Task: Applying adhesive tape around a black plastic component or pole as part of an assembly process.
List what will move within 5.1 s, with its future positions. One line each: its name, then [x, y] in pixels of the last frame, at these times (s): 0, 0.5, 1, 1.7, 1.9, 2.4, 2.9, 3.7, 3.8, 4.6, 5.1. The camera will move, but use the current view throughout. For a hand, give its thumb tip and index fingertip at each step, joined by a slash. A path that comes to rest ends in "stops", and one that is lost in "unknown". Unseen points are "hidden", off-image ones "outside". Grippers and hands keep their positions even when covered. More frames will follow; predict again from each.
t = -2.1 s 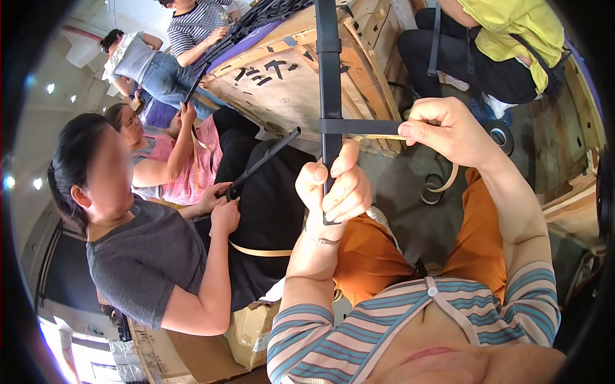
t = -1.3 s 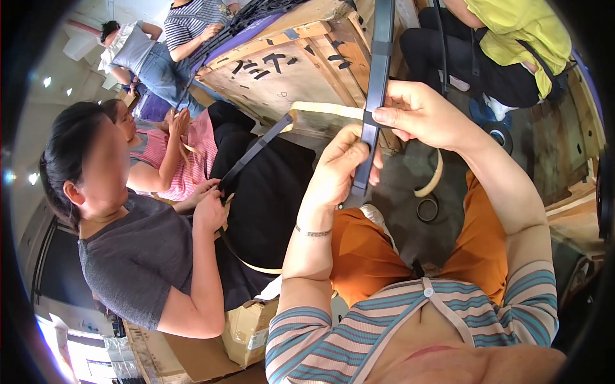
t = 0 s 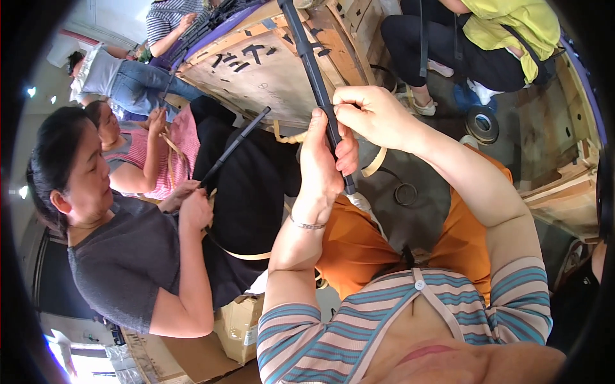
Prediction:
black plastic pole: [318, 86] [302, 72] [337, 75] [290, 29] [280, 5] outside hidden hidden hidden hidden hidden
black plastic pole: hidden hidden hidden hidden hidden hidden outside [285, 6] [283, 5] [369, 92] [376, 104]
black adhesive tape strip with tan backing: [377, 159] [357, 101] [363, 97] [415, 124] [420, 132] [412, 141] [408, 144] [401, 131] [398, 132] [398, 125] [412, 111]
left hand: [312, 109]/[338, 131] [311, 117]/[355, 148] [322, 106]/[356, 144] [305, 62]/[326, 73] [300, 21]/[311, 30] outside outside [279, 20]/[284, 29] [288, 17]/[288, 26] [390, 97]/[394, 97] [398, 112]/[401, 123]
right hand: [339, 112]/[346, 121] [359, 91]/[357, 103] [346, 114]/[341, 109] [414, 132]/[410, 129] [422, 140]/[418, 134] [415, 156]/[409, 146] [411, 157]/[406, 148] [402, 141]/[399, 136] [401, 139]/[397, 135] [404, 117]/[403, 123] [415, 100]/[400, 105]

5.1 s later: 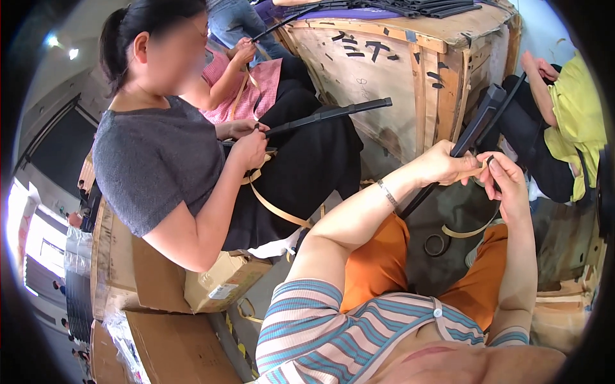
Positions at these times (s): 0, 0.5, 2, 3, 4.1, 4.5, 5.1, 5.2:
black plastic pole: [461, 146] [453, 133] [486, 145] hidden [483, 135] [485, 127] [476, 124] [474, 123]
black adhesive tape strip with tan backing: [485, 165] [478, 161] [507, 169] [513, 140] [511, 137] [510, 132] stops
left hand: [474, 161]/[472, 171] [473, 158]/[466, 162] [481, 148]/[487, 168] unknown
right hand: [492, 158]/[479, 156] [487, 156]/[482, 159] [504, 133]/[502, 141] [504, 133]/[506, 139] [502, 129]/[504, 134] [515, 138]/[517, 150] stops

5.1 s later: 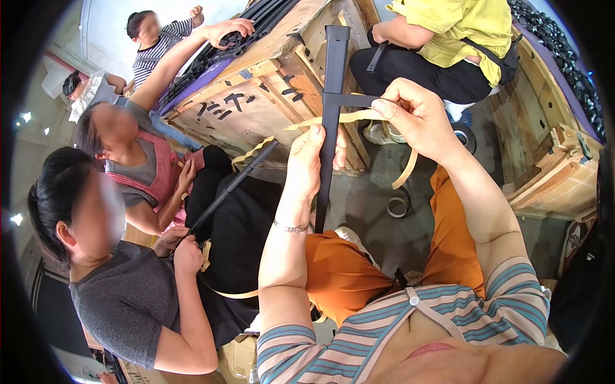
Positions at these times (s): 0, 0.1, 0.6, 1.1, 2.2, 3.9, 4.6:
black plastic pole: [331, 120] [329, 121] [312, 129] [308, 128] [331, 132] [344, 139] [333, 124]
black adhesive tape strip with tan backing: [367, 103] [365, 103] [359, 114] [359, 113] [360, 122] [372, 152] [372, 123]
left hand: [313, 121]/[342, 141] [312, 122]/[342, 142] [299, 141]/[319, 143] [286, 131]/[321, 148] [317, 140]/[341, 157] [324, 145]/[365, 165] [340, 137]/[349, 150]
right hand: [376, 107]/[388, 115] [374, 107]/[386, 117] [370, 115]/[387, 121] [372, 115]/[390, 121] [348, 123]/[346, 119] [350, 134]/[335, 117] [368, 108]/[361, 121]

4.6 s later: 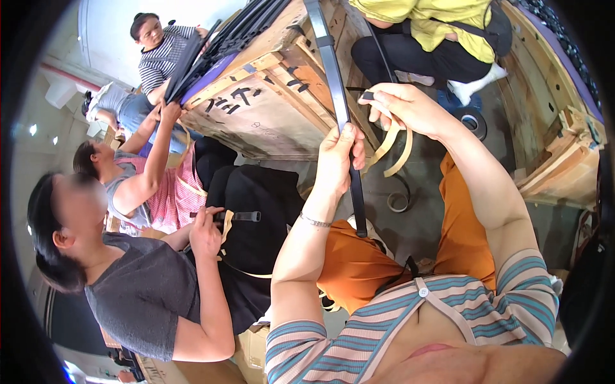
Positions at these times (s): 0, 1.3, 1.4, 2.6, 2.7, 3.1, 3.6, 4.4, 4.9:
black plastic pole: [342, 110] [361, 117] [361, 117] [373, 129] [372, 129] [363, 135] [357, 144] [364, 136] [364, 135]
black adhesive tape strip with tan backing: [381, 108] [395, 119] [395, 119] [404, 130] [408, 129] [388, 114] [388, 125] [391, 140] [392, 132]
left hand: [349, 123]/[359, 136] [368, 136]/[377, 150] [368, 137]/[376, 150] [375, 152]/[385, 171] [374, 150]/[385, 172] [361, 156]/[375, 180] [362, 165]/[366, 185] [391, 169]/[380, 166] [388, 170]/[380, 172]
right hand: [376, 93]/[370, 107] [371, 99]/[373, 109] [372, 100]/[372, 109] [387, 113]/[410, 123] [393, 110]/[409, 121] [399, 115]/[418, 127] [398, 122]/[417, 136] [386, 137]/[390, 139] [378, 135]/[389, 142]

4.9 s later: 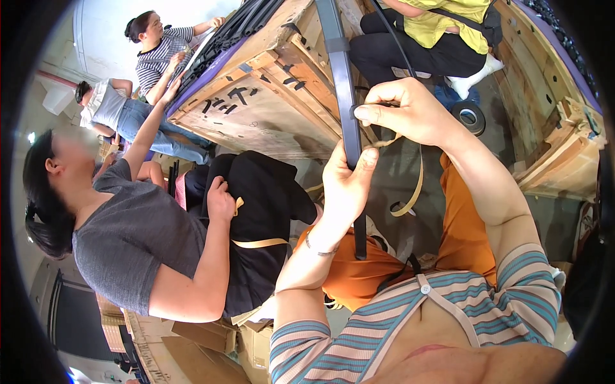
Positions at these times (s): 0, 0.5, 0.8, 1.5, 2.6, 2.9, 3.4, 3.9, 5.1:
black plastic pole: [349, 117] [343, 119] [352, 121] [354, 116] [336, 117] [338, 116] [312, 127] [329, 116] [305, 122]
black adhesive tape strip with tan backing: [375, 110] [363, 109] [372, 109] [369, 112] [370, 109] [373, 109] [357, 103] [368, 98] [370, 107]
left hand: [375, 148]/[368, 152] [353, 144]/[350, 149] [359, 145]/[357, 146] [369, 151]/[353, 151] [354, 150]/[337, 149] [355, 146]/[339, 145] [318, 142]/[325, 139] [319, 138]/[348, 136] [301, 144]/[319, 162]
right hand: [362, 114]/[373, 122] [370, 108]/[373, 123] [362, 108]/[365, 113] [370, 115]/[372, 122] [346, 113]/[353, 118] [341, 111]/[351, 117] [368, 101]/[375, 112] [380, 94]/[382, 106] [382, 104]/[387, 111]

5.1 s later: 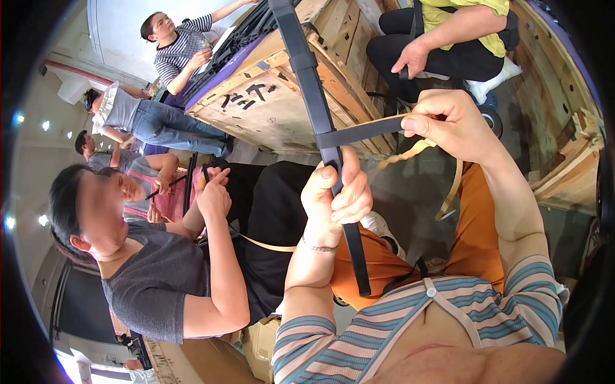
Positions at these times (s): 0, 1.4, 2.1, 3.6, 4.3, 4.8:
black plastic pole: [328, 142] [362, 131] [358, 142] [399, 127] [352, 135] [348, 133]
black adhesive tape strip with tan backing: [394, 125] [391, 135] [385, 134] [421, 85] [398, 162] [384, 161]
left hand: [324, 166]/[341, 183] [360, 140]/[379, 157] [351, 138]/[370, 168] [386, 162]/[414, 179] [369, 139]/[380, 146] [373, 141]/[372, 149]
right hand: [406, 124]/[411, 129] [383, 139]/[386, 142] [374, 140]/[375, 147] [403, 93]/[386, 95] [391, 187]/[399, 176] [389, 164]/[389, 161]

